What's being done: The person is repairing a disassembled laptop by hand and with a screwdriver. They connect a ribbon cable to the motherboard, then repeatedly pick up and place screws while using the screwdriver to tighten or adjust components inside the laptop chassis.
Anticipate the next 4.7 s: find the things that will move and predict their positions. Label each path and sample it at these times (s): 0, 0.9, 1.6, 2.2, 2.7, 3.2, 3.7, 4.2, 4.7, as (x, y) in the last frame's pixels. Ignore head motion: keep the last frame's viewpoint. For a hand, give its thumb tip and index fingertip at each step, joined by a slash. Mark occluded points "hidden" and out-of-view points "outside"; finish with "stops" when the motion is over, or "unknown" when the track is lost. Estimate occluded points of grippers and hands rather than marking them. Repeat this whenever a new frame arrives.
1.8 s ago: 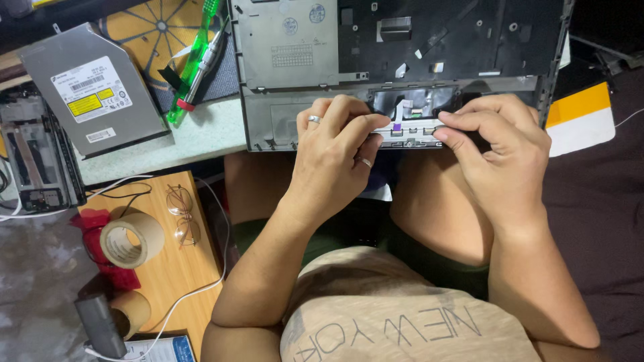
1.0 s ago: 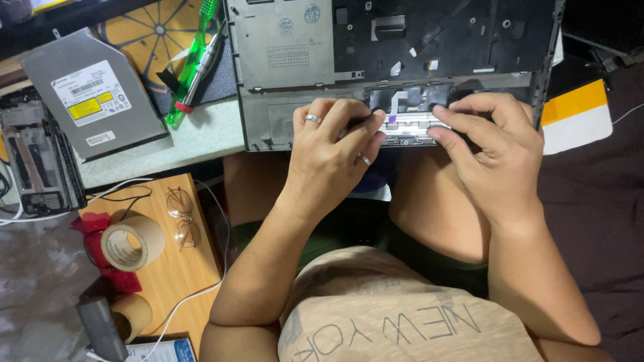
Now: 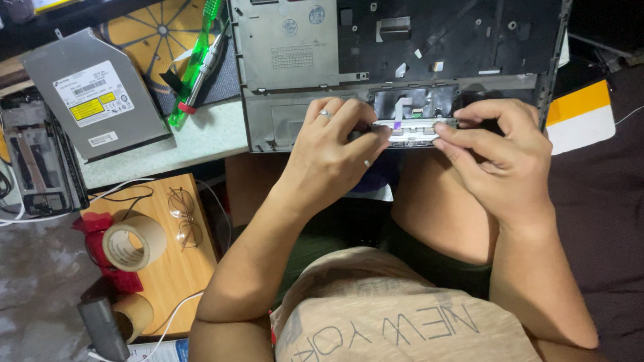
left hand: (381, 143)/(383, 133) (374, 135)/(388, 121) (389, 127)/(384, 118) (384, 142)/(386, 137) (381, 144)/(393, 132) (375, 141)/(392, 135) (377, 155)/(392, 129) (391, 154)/(391, 142) (370, 112)/(386, 92)
right hand: (440, 141)/(444, 128) (435, 129)/(446, 127) (445, 120)/(452, 115) (443, 136)/(449, 128) (440, 138)/(445, 132) (435, 139)/(440, 134) (421, 166)/(437, 134) (426, 145)/(420, 128) (426, 158)/(421, 125)

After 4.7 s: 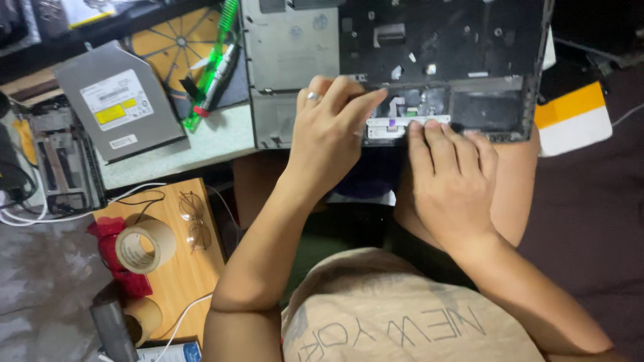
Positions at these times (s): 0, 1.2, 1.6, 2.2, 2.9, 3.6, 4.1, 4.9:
white ribbon cable with purple tip: (393, 106) (399, 107) hidden hidden hidden (400, 109) (407, 108) (411, 112)
left hand: (367, 113)/(380, 93) (401, 116)/(395, 108) (396, 87)/(399, 77) (403, 111)/(398, 96) (392, 106)/(400, 91) (400, 111)/(393, 69) (409, 119)/(398, 58) (405, 148)/(424, 129)
right hand: (421, 155)/(415, 124) (399, 177)/(400, 126) (401, 178)/(400, 126) (398, 168)/(398, 125) (401, 179)/(397, 133) (418, 126)/(420, 119) (418, 116)/(417, 97) (423, 128)/(414, 115)

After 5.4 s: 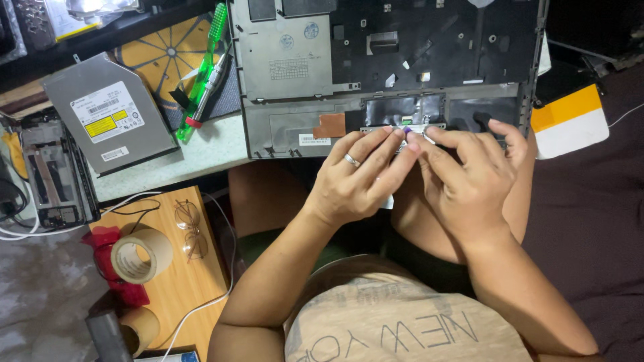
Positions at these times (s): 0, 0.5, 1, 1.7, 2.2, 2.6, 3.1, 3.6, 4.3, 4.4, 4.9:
left hand: (395, 163)/(412, 141) (397, 132)/(398, 108) (395, 137)/(385, 116) (400, 131)/(392, 118) (398, 134)/(394, 132) (400, 140)/(399, 133) (404, 140)/(396, 142) (403, 139)/(395, 140) (403, 136)/(401, 129) (401, 135)/(403, 122) (400, 140)/(409, 127)
right hand: (421, 146)/(418, 145) (416, 141)/(419, 142) (419, 139)/(420, 136) (420, 143)/(414, 137) (420, 145)/(410, 134) (417, 146)/(411, 136) (418, 147)/(414, 132) (417, 147)/(412, 132) (415, 143)/(408, 126) stops

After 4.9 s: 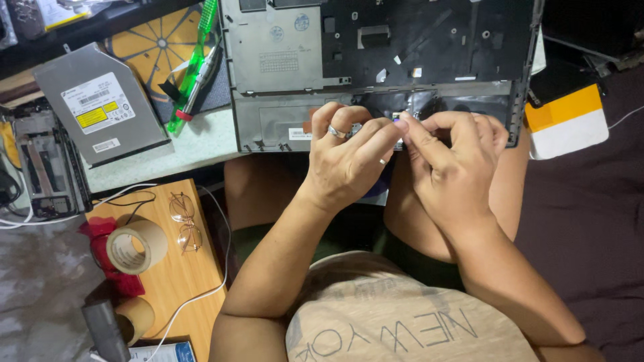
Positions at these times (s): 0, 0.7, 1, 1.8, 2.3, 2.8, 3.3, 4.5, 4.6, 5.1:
left hand: (393, 133)/(402, 120) (392, 129)/(403, 112) (391, 132)/(405, 114) (397, 131)/(404, 120) (394, 132)/(405, 120) (394, 138)/(405, 128) (394, 127)/(402, 120) (397, 125)/(395, 107) (393, 127)/(394, 105) (393, 126)/(394, 117)

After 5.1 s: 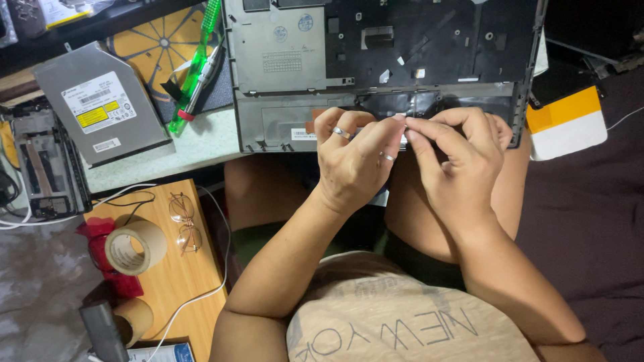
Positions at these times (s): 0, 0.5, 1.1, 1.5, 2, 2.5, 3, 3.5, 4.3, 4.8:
left hand: (398, 126)/(399, 117) (389, 131)/(388, 109) (386, 134)/(383, 118) (390, 148)/(410, 132) (391, 153)/(405, 136) (390, 169)/(415, 151) (391, 170)/(413, 154) (388, 164)/(409, 146) (389, 163)/(401, 142) (396, 298)/(403, 225)
right hand: (409, 134)/(409, 125) (406, 130)/(413, 128) (405, 131)/(413, 131) (404, 135)/(411, 128) (409, 130)/(417, 132) (408, 130)/(417, 122) (410, 133)/(414, 125) (408, 136)/(402, 129) (416, 141)/(408, 124) (385, 179)/(384, 170)

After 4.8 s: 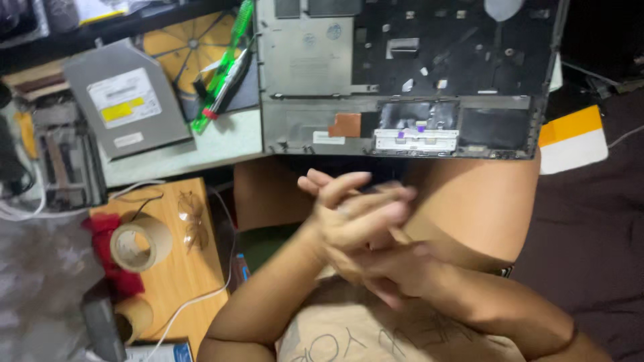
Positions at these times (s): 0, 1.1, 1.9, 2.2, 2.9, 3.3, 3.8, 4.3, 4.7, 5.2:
black and grey laptop chassis: (404, 70) (410, 76) (408, 63) (408, 63) (408, 63) (408, 63) (411, 56) (417, 61) stops
silver touchpad button bracket: (416, 141) (428, 153) (417, 148) (418, 149) (418, 151) (419, 145) stops
left hand: (409, 304)/(418, 231) (417, 160)/(418, 147) (387, 163)/(401, 148) (401, 170)/(398, 168) (400, 165)/(403, 160) (352, 152)/(363, 144) (320, 158)/(290, 137) (332, 167)/(302, 145) (237, 133)/(237, 133) (215, 93)/(207, 93)
right hand: (397, 186)/(396, 177) (533, 110)/(582, 83) (433, 163)/(431, 151) (447, 172)/(433, 157) (443, 161)/(434, 151) (460, 173)/(471, 160) (543, 98)/(566, 78) (491, 13)/outside (399, 48)/(406, 37) (407, 40)/(414, 28)

